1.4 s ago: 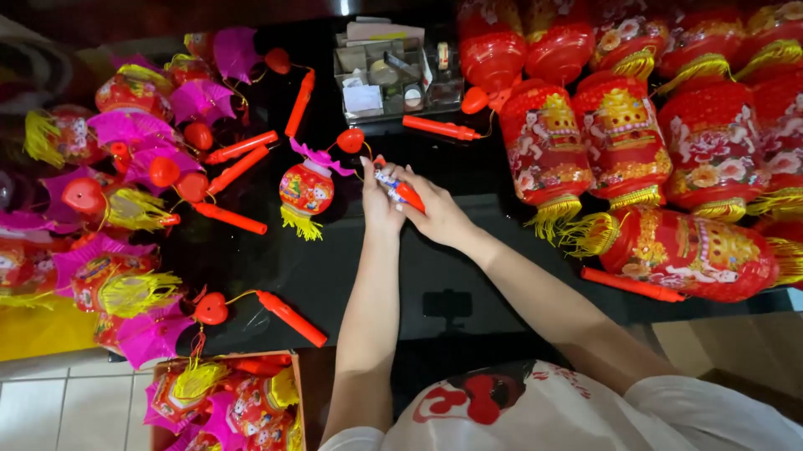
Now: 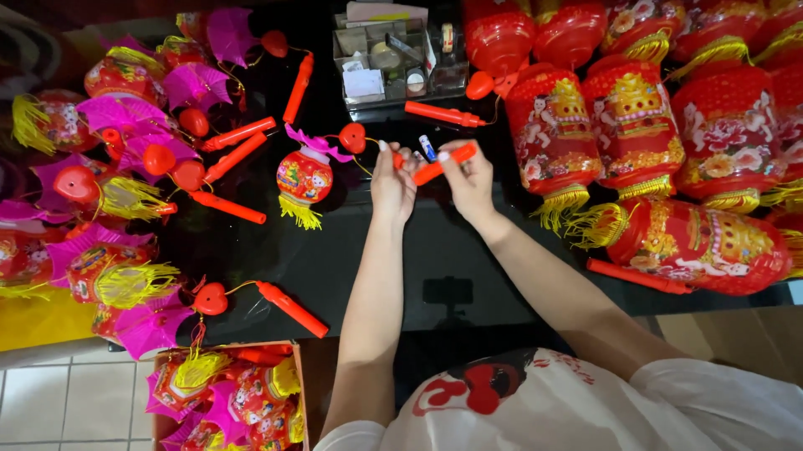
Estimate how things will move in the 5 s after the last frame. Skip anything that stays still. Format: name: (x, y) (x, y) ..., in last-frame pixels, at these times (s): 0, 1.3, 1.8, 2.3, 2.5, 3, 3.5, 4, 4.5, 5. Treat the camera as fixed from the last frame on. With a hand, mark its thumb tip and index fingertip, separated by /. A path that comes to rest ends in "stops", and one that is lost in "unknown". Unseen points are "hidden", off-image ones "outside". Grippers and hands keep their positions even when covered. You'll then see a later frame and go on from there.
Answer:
small red lantern with pink roof: (304, 175) (304, 175) (304, 175) (304, 175) (304, 175) (304, 175) (304, 175) (320, 180) (365, 347) outside
red tube lantern handle: (444, 163) (418, 162) (420, 162) (412, 161) (413, 162) (420, 164) (420, 167) (433, 161) (385, 271) (233, 448)
left hand: (382, 145)/(397, 145) (386, 150)/(387, 133) (386, 149)/(383, 133) (386, 149)/(384, 133) (387, 149)/(386, 131) (396, 151)/(392, 135) (398, 156)/(395, 138) (392, 186)/(388, 176) (403, 367)/(315, 322) outside
right hand: (443, 154)/(444, 148) (422, 173)/(429, 162) (428, 167)/(431, 149) (422, 169)/(418, 156) (426, 163)/(418, 151) (415, 181)/(428, 153) (417, 177)/(425, 160) (432, 168)/(432, 155) (401, 282)/(373, 272) outside/(229, 444)

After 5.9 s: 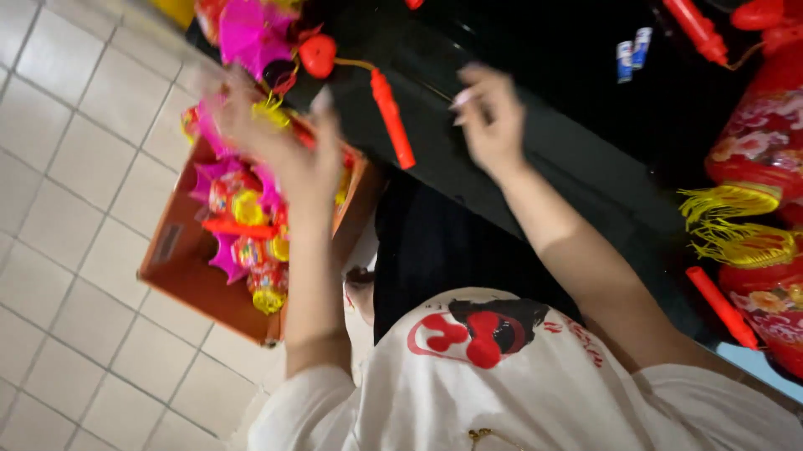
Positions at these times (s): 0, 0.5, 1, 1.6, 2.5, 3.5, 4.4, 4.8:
small red lantern with pink roof: hidden hidden outside (654, 101) (663, 62) (633, 150) (674, 132) (685, 129)
right hand: (457, 100)/(467, 80) (547, 40)/(568, 16) (553, 37)/(583, 7) (702, 104)/(708, 56) (578, 154)/(639, 112) outside outside outside

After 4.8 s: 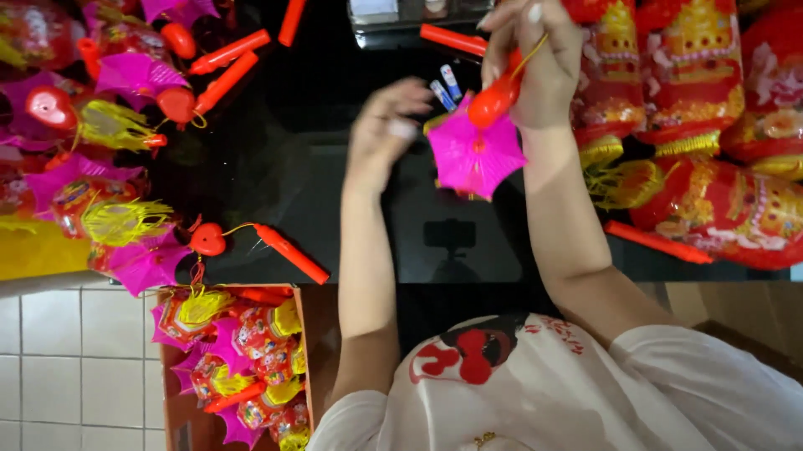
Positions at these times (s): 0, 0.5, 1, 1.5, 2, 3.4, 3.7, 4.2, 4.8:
small red lantern with pink roof: (474, 150) (472, 143) (476, 135) (464, 119) (387, 88) (404, 123) (404, 114) stops
red tube lantern handle: (512, 68) (534, 43) (501, 66) (556, 43) (479, 88) (479, 86) (479, 86) (484, 91) (482, 91)
left hand: (407, 128)/(415, 87) (401, 98)/(406, 95) (415, 153)/(406, 83) (442, 174)/(452, 118) (373, 119)/(388, 77) (389, 145)/(399, 95) (383, 133)/(404, 98) stops
right hand: (537, 19)/(492, 31) (562, 1)/(524, 14) (570, 5)/(540, 30) (595, 9)/(577, 25) (461, 112)/(460, 92) (478, 92)/(469, 87) (481, 89)/(464, 92) (487, 88)/(469, 98) (487, 88)/(468, 100)

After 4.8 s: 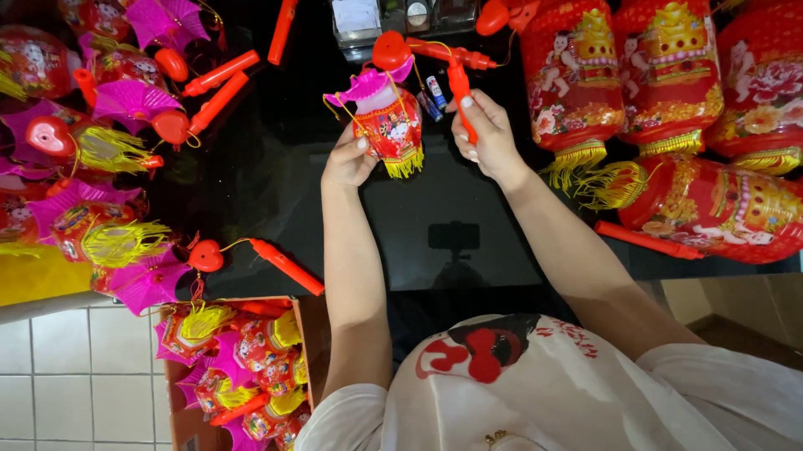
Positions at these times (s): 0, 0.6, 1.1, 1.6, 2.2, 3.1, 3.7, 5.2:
small red lantern with pink roof: (388, 123) (404, 123) (422, 255) (440, 298) (398, 217) (352, 124) (308, 122) (308, 122)
red tube lantern handle: (462, 100) (460, 99) (464, 187) (483, 211) (465, 145) (457, 134) (443, 116) (447, 112)
left hand: (370, 140)/(386, 106) (409, 160)/(393, 100) (415, 249)/(431, 226) (435, 271)/(428, 217) (392, 200)/(381, 195) (434, 120)/(442, 94) (397, 98)/(400, 87) (398, 94)/(396, 85)
right hand: (466, 97)/(449, 109) (451, 115)/(447, 92) (488, 231)/(458, 217) (493, 232)/(469, 199) (459, 126)/(440, 134) (459, 135)/(451, 132) (462, 137)/(463, 101) (465, 124)/(464, 105)

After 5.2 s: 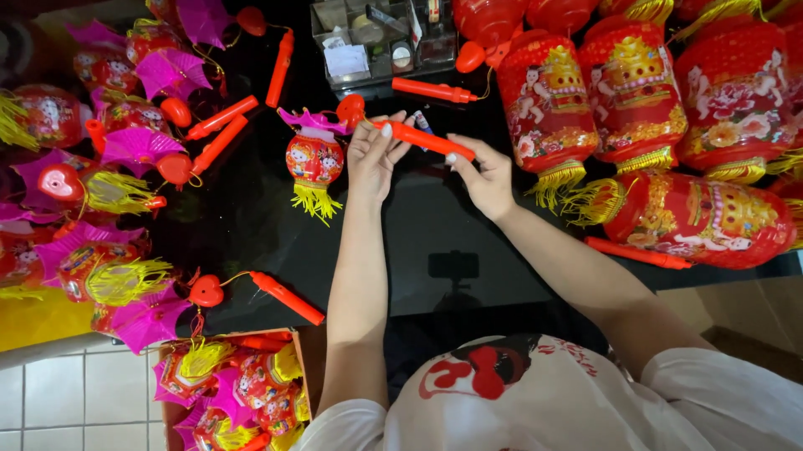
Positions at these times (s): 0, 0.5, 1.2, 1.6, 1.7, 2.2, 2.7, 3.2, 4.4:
small red lantern with pink roof: (315, 158) (315, 158) (315, 158) (300, 149) (301, 150) (300, 150) (305, 147) (313, 136) (313, 136)
red tube lantern handle: (434, 143) (438, 125) (387, 138) (398, 146) (403, 149) (405, 154) (385, 149) (396, 156) (402, 162)
blue and white battery: (422, 121) (422, 121) (421, 121) (432, 100) (424, 102) (420, 116) hidden hidden hidden
blue and white battery: (415, 142) (415, 142) (415, 142) (415, 142) hidden hidden hidden (419, 131) (429, 125)
left hand: (388, 129)/(386, 121) (377, 123)/(387, 110) (389, 125)/(385, 115) (411, 141)/(401, 130) (417, 147)/(406, 132) (421, 152)/(413, 135) (399, 141)/(390, 128) (409, 149)/(401, 135) (417, 157)/(407, 142)
right hand: (451, 153)/(450, 135) (452, 146)/(453, 123) (420, 122)/(426, 96) (434, 101)/(432, 85) (428, 104)/(428, 88) (423, 115)/(413, 93) (408, 135)/(409, 116) (419, 114)/(413, 108) (414, 122)/(416, 105)

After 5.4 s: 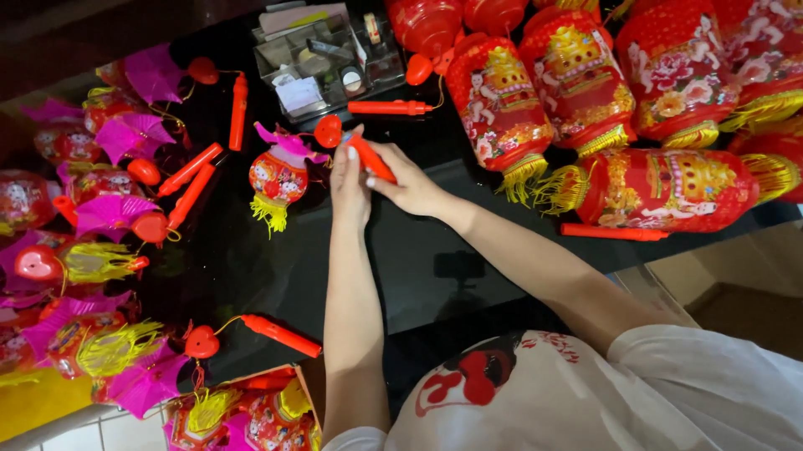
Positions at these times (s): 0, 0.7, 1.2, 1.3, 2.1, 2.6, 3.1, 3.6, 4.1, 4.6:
red tube lantern handle: (373, 160) (374, 164) (375, 160) (376, 157) (373, 162) (379, 165) (384, 174) (389, 176) stops
left hand: (351, 152)/(355, 134) (339, 149)/(338, 140) (343, 150)/(337, 132) (344, 149)/(337, 130) (353, 156)/(341, 134) (353, 159)/(343, 137) (356, 161)/(344, 140) (360, 171)/(351, 147) (364, 175)/(356, 148) (365, 178)/(357, 151)
right hand: (371, 179)/(364, 143) (374, 173)/(370, 155) (374, 168)/(370, 154) (376, 167)/(370, 152) (376, 178)/(376, 162) (380, 166)/(374, 172) (382, 161)/(367, 163) (384, 161)/(379, 183) (383, 165)/(385, 186) (383, 168)/(383, 188)

